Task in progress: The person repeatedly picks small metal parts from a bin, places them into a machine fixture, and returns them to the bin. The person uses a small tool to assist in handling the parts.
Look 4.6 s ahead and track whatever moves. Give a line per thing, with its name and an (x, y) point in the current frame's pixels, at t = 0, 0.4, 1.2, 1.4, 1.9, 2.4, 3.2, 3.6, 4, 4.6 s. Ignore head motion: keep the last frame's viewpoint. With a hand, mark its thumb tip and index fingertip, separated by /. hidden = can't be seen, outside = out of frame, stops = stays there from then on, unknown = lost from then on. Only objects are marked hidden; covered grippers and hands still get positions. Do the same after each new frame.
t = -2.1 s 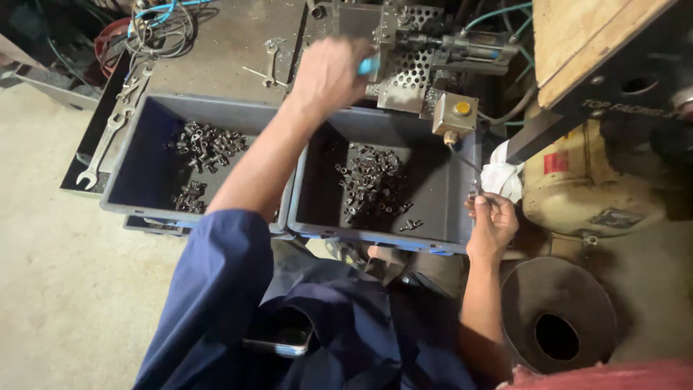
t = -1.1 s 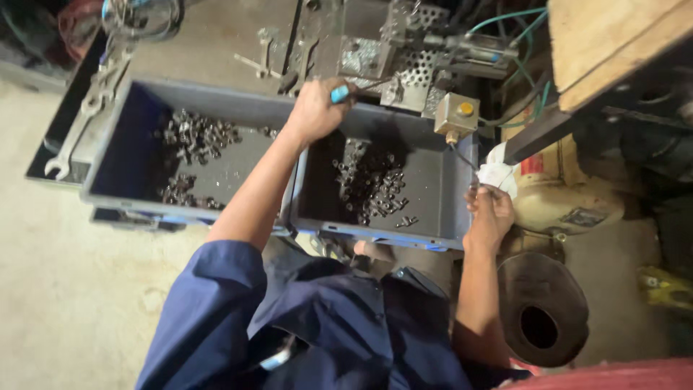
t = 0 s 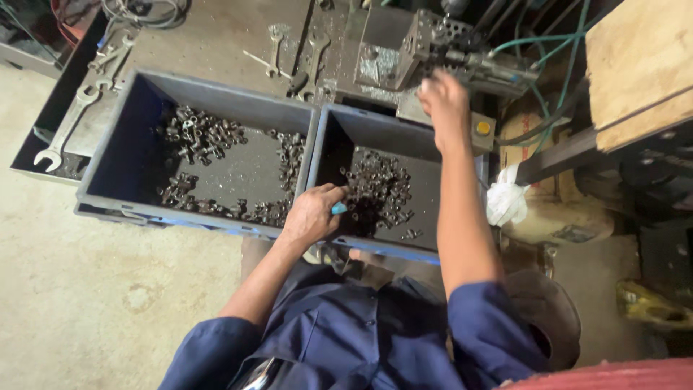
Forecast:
blue-handled rod tool: (339, 208) (291, 174) (263, 175) (258, 173) (252, 173) (279, 178) (346, 189) (340, 215) (354, 146) (435, 68)
small metal rocker part: hidden hidden hidden hidden hidden (323, 198) (441, 203) (476, 213) (479, 211) (468, 209)
left hand: (337, 212)/(346, 190) (306, 170)/(307, 157) (258, 201)/(257, 196) (260, 204)/(254, 196) (265, 189)/(251, 186) (303, 193)/(303, 183) (352, 218)/(355, 193) (336, 226)/(345, 187) (357, 147)/(357, 136) (415, 56)/(409, 59)
right hand: (426, 80)/(437, 61) (466, 136)/(485, 117) (402, 227)/(412, 202) (401, 227)/(409, 207) (402, 227)/(409, 209) (373, 225)/(376, 199) (435, 211)/(443, 196) (468, 219)/(482, 210) (480, 218)/(488, 213) (470, 219)/(476, 215)

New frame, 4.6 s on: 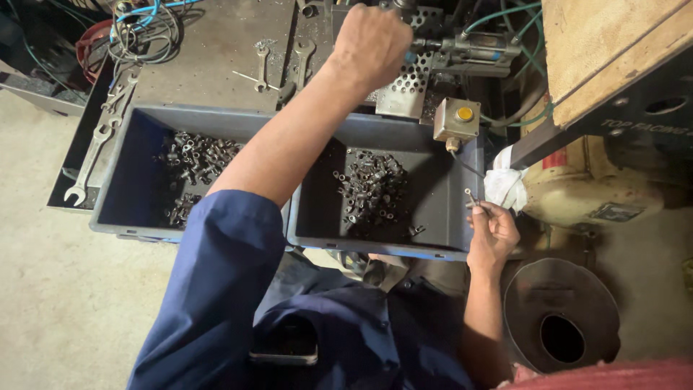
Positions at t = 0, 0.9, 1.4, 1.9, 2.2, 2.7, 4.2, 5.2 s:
blue-handled rod tool: (408, 56) (336, 227) (336, 229) (320, 214) (273, 175) (269, 176) (335, 194) (348, 203)
small metal rocker part: (472, 198) (415, 70) (417, 49) hidden hidden hidden hidden hidden
small metal rocker part: hidden hidden hidden hidden hidden hidden (348, 218) (476, 197)
left hand: (385, 47)/(381, 52) (329, 236)/(337, 205) (333, 238)/(338, 205) (327, 211)/(328, 191) (283, 175)/(282, 162) (263, 202)/(261, 201) (337, 229)/(339, 217) (339, 240)/(346, 198)
right hand: (476, 209)/(481, 204) (423, 63)/(428, 65) (423, 37)/(425, 39) (461, 118)/(471, 102) (451, 127)/(465, 106) (454, 214)/(468, 199) (354, 231)/(348, 215) (475, 210)/(485, 200)

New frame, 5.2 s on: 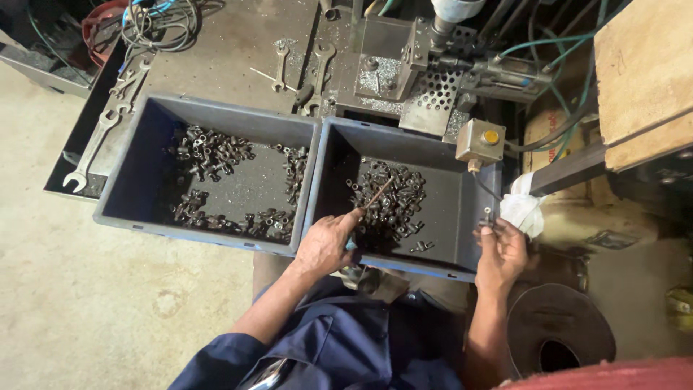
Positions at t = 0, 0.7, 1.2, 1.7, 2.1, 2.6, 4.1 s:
blue-handled rod tool: (362, 213) (392, 93) (438, 64) (354, 245) (357, 243) (358, 244) (271, 186)
small metal rocker part: (487, 218) (483, 215) (476, 217) (466, 179) (442, 75) hidden hidden
left hand: (349, 250)/(360, 209) (383, 96)/(385, 88) (414, 67)/(414, 65) (351, 245)/(359, 228) (353, 250)/(361, 224) (354, 250)/(362, 225) (265, 216)/(264, 209)
right hand: (486, 230)/(496, 221) (486, 226)/(492, 221) (481, 228)/(488, 222) (472, 189)/(475, 178) (449, 70)/(451, 72) (445, 74)/(447, 68) (439, 235)/(447, 227)

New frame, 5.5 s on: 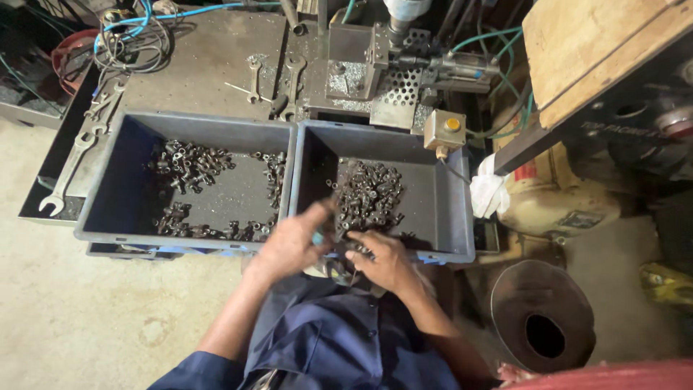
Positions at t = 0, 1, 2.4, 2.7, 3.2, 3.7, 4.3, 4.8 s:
blue-handled rod tool: (327, 219) hidden hidden hidden hidden (194, 337) (304, 165) (394, 68)
small metal rocker part: (352, 247) (389, 234) (390, 232) (390, 231) (391, 232) (391, 228) (413, 221) (406, 224)
left hand: (330, 237)/(327, 204) outside outside/(9, 285) outside/(25, 298) (21, 336)/(97, 312) (187, 382)/(233, 387) (313, 167)/(318, 158) (371, 63)/(371, 63)
right hand: (352, 254)/(353, 233) (380, 238)/(384, 222) (382, 236)/(387, 221) (384, 236)/(392, 219) (383, 236)/(389, 222) (383, 236)/(390, 217) (418, 228)/(421, 220) (411, 230)/(412, 223)

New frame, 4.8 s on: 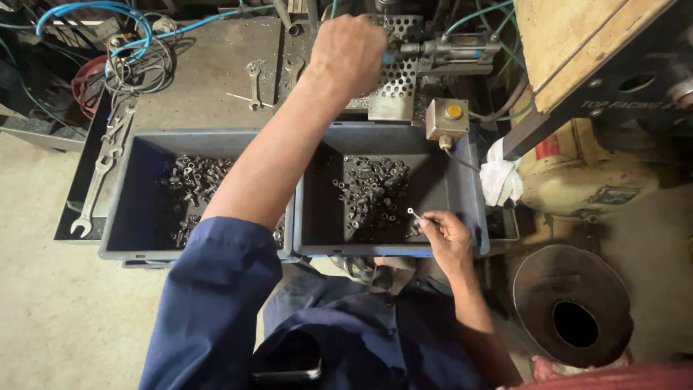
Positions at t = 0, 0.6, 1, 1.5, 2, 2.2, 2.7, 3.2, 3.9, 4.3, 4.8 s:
blue-handled rod tool: (387, 58) (340, 135) (340, 241) (343, 239) (342, 237) (336, 233) (258, 205) (252, 196) (241, 199) (246, 195) (305, 213)
small metal rocker part: (418, 217) (422, 211) (402, 98) (400, 59) hidden hidden hidden hidden hidden hidden hidden
left hand: (362, 56)/(362, 56) (351, 141)/(349, 134) (336, 246)/(341, 218) (341, 244)/(340, 219) (339, 242)/(341, 213) (336, 239)/(340, 212) (280, 197)/(278, 185) (253, 214)/(252, 212) (248, 218)/(247, 218) (253, 217)/(255, 215) (311, 209)/(310, 197)
right hand: (424, 223)/(424, 215) (431, 215)/(431, 208) (412, 105)/(413, 98) (406, 49)/(409, 49) (407, 92)/(417, 69) (447, 117)/(458, 96) (447, 167)/(464, 137) (468, 205)/(483, 182) (415, 239)/(422, 203) (410, 229)/(416, 210) (380, 219)/(365, 219)

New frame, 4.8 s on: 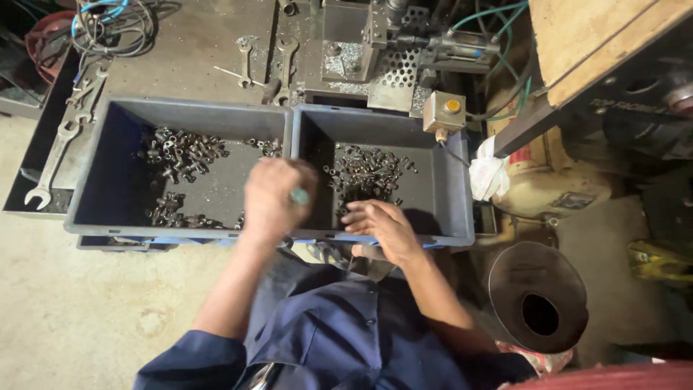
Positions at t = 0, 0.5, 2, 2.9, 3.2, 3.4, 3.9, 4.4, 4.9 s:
blue-handled rod tool: (299, 196) (357, 204) (396, 50) (335, 227) (337, 228) (337, 228) (337, 227) (335, 224) (277, 180)
small metal rocker part: hidden (384, 194) (442, 192) (401, 78) (404, 52) (406, 43) hidden hidden hidden
left hand: (305, 192)/(306, 180) (350, 242)/(359, 216) (374, 45)/(373, 47) (332, 232)/(336, 207) (335, 233)/(338, 202) (337, 234)/(338, 201) (334, 235)/(338, 200) (334, 230)/(340, 196) (294, 171)/(294, 162)
right hand: (371, 208)/(355, 207) (388, 193)/(386, 183) (447, 203)/(452, 198) (410, 79)/(407, 75) (410, 46)/(412, 44) (404, 42)/(408, 38) (428, 109)/(438, 89) (433, 124)/(452, 88) (411, 191)/(415, 180)

